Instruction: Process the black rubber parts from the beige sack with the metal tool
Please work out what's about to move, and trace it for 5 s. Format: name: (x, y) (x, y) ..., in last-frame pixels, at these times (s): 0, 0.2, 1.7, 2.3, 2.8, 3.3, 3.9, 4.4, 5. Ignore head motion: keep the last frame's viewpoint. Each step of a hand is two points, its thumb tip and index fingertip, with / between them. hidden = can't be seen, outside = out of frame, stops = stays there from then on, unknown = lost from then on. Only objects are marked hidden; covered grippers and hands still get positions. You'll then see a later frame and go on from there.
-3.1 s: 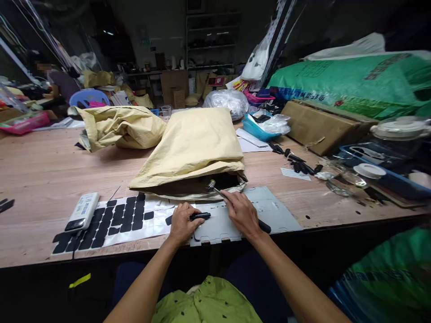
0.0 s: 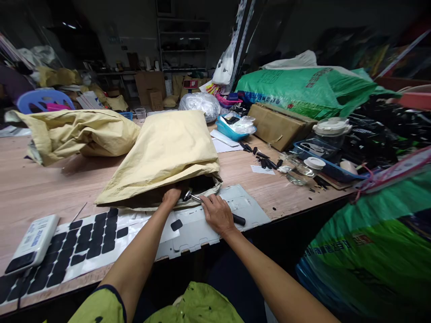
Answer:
small metal hammer with black handle: (204, 203) (204, 203) (190, 241) (203, 210) stops
black rubber part: hidden (176, 192) (176, 227) (176, 227) (186, 248) hidden hidden hidden hidden
black rubber part: hidden hidden hidden hidden hidden hidden hidden (193, 200) (177, 227)
right hand: (204, 204)/(200, 197) (204, 204)/(200, 197) (196, 244)/(185, 229) (204, 211)/(199, 202) (200, 204)/(198, 197) (201, 204)/(198, 197) (202, 208)/(197, 200) stops

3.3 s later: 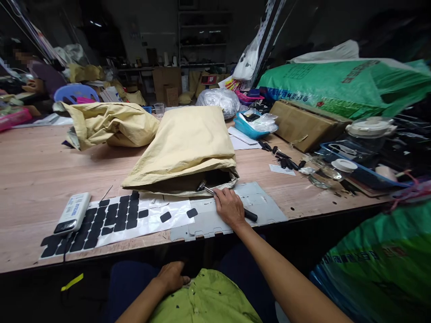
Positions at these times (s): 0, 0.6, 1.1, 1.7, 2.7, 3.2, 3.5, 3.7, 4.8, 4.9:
small metal hammer with black handle: (218, 196) (220, 200) (222, 199) (220, 198) (210, 231) (219, 195) stops
black rubber part: hidden hidden (210, 191) (192, 214) (192, 215) (192, 215) (205, 238) (207, 273) hidden hidden
left hand: (189, 280)/(190, 266) (213, 181)/(213, 182) (209, 195)/(208, 192) (193, 217)/(193, 212) (192, 218)/(192, 214) (192, 217)/(191, 214) (204, 242)/(205, 236) (205, 273)/(206, 269) unknown
right hand: (216, 196)/(213, 189) (217, 199)/(212, 192) (217, 198)/(212, 191) (219, 199)/(214, 189) (212, 234)/(204, 219) (218, 194)/(213, 186) stops

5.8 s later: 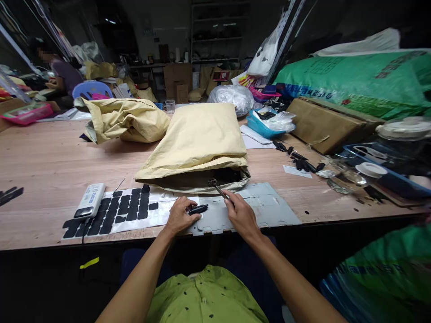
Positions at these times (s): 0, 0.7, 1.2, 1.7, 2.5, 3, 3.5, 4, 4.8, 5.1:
small metal hammer with black handle: (228, 199) (210, 225) (221, 219) (227, 196) (231, 202) (230, 200) (227, 196) (216, 218) (225, 210) (229, 195)
black rubber part: (197, 210) (198, 208) (198, 209) (205, 238) hidden hidden hidden hidden hidden hidden
left hand: (198, 214)/(197, 207) (197, 212)/(197, 211) (197, 213)/(197, 209) (204, 244)/(206, 237) (224, 190)/(225, 191) (224, 180)/(223, 178) (200, 214)/(198, 209) stops
right hand: (227, 200)/(222, 190) (213, 228)/(204, 213) (221, 220)/(214, 206) (228, 197)/(221, 188) (226, 198)/(221, 189) (227, 198)/(221, 188) (224, 196)/(222, 188) (219, 219)/(211, 207) (228, 212)/(221, 200) (231, 194)/(225, 188)

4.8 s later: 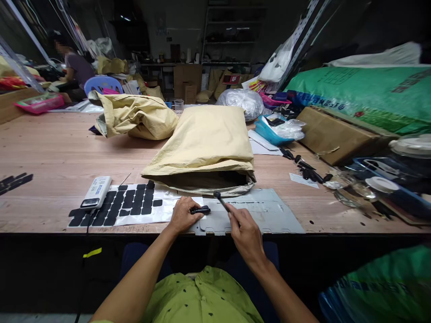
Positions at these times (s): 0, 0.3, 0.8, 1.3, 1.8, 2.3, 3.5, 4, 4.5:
small metal hammer with black handle: (229, 212) (233, 198) (235, 198) (235, 198) (238, 201) (235, 197) (217, 222) (231, 208) (233, 196)
black rubber part: (199, 210) (198, 210) (198, 259) hidden hidden hidden hidden hidden hidden
left hand: (201, 214)/(201, 210) (201, 214)/(200, 210) (198, 263)/(200, 256) (234, 211)/(235, 213) (235, 181)/(235, 179) (210, 208)/(210, 205) (204, 209)/(205, 207) stops
right hand: (232, 214)/(226, 202) (235, 197)/(230, 190) (233, 197)/(230, 190) (234, 198)/(230, 190) (234, 198)/(231, 193) (233, 197)/(230, 190) (220, 223)/(212, 211) (232, 209)/(226, 198) (232, 195)/(227, 188)

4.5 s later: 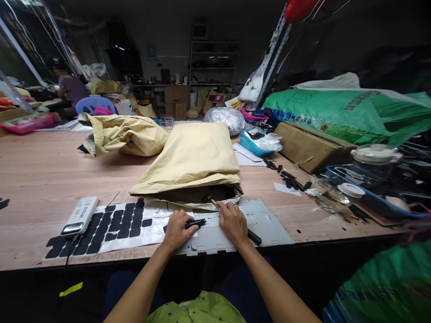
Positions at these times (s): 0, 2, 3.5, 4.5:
small metal hammer with black handle: (223, 211) (224, 212) (205, 234) (223, 212)
black rubber part: hidden (217, 190) (190, 225) (194, 231)
left hand: (196, 224)/(195, 222) (214, 199)/(213, 197) (188, 229)/(187, 213) (194, 237)/(197, 233)
right hand: (222, 210)/(217, 203) (221, 210)/(218, 203) (207, 238)/(201, 225) (222, 210)/(218, 203)

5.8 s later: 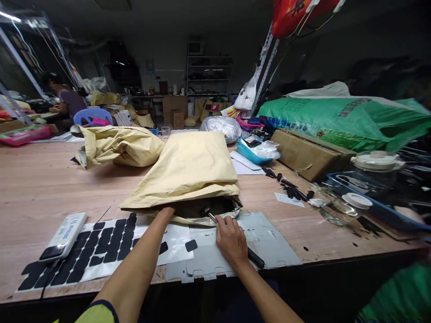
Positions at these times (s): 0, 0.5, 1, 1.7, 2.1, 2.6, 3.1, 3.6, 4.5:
small metal hammer with black handle: (220, 224) (221, 224) (222, 225) (221, 227) (206, 253) (205, 250) (224, 232) (226, 229) (224, 228)
black rubber part: hidden hidden (167, 206) (187, 240) (185, 240) (186, 240) (186, 241) outside hidden
right hand: (221, 224)/(216, 217) (221, 224)/(216, 216) (220, 225)/(216, 217) (219, 227)/(215, 221) (208, 256)/(201, 241) (207, 254)/(200, 238) (222, 231)/(217, 222) (222, 227)/(219, 219) (222, 227)/(220, 219)

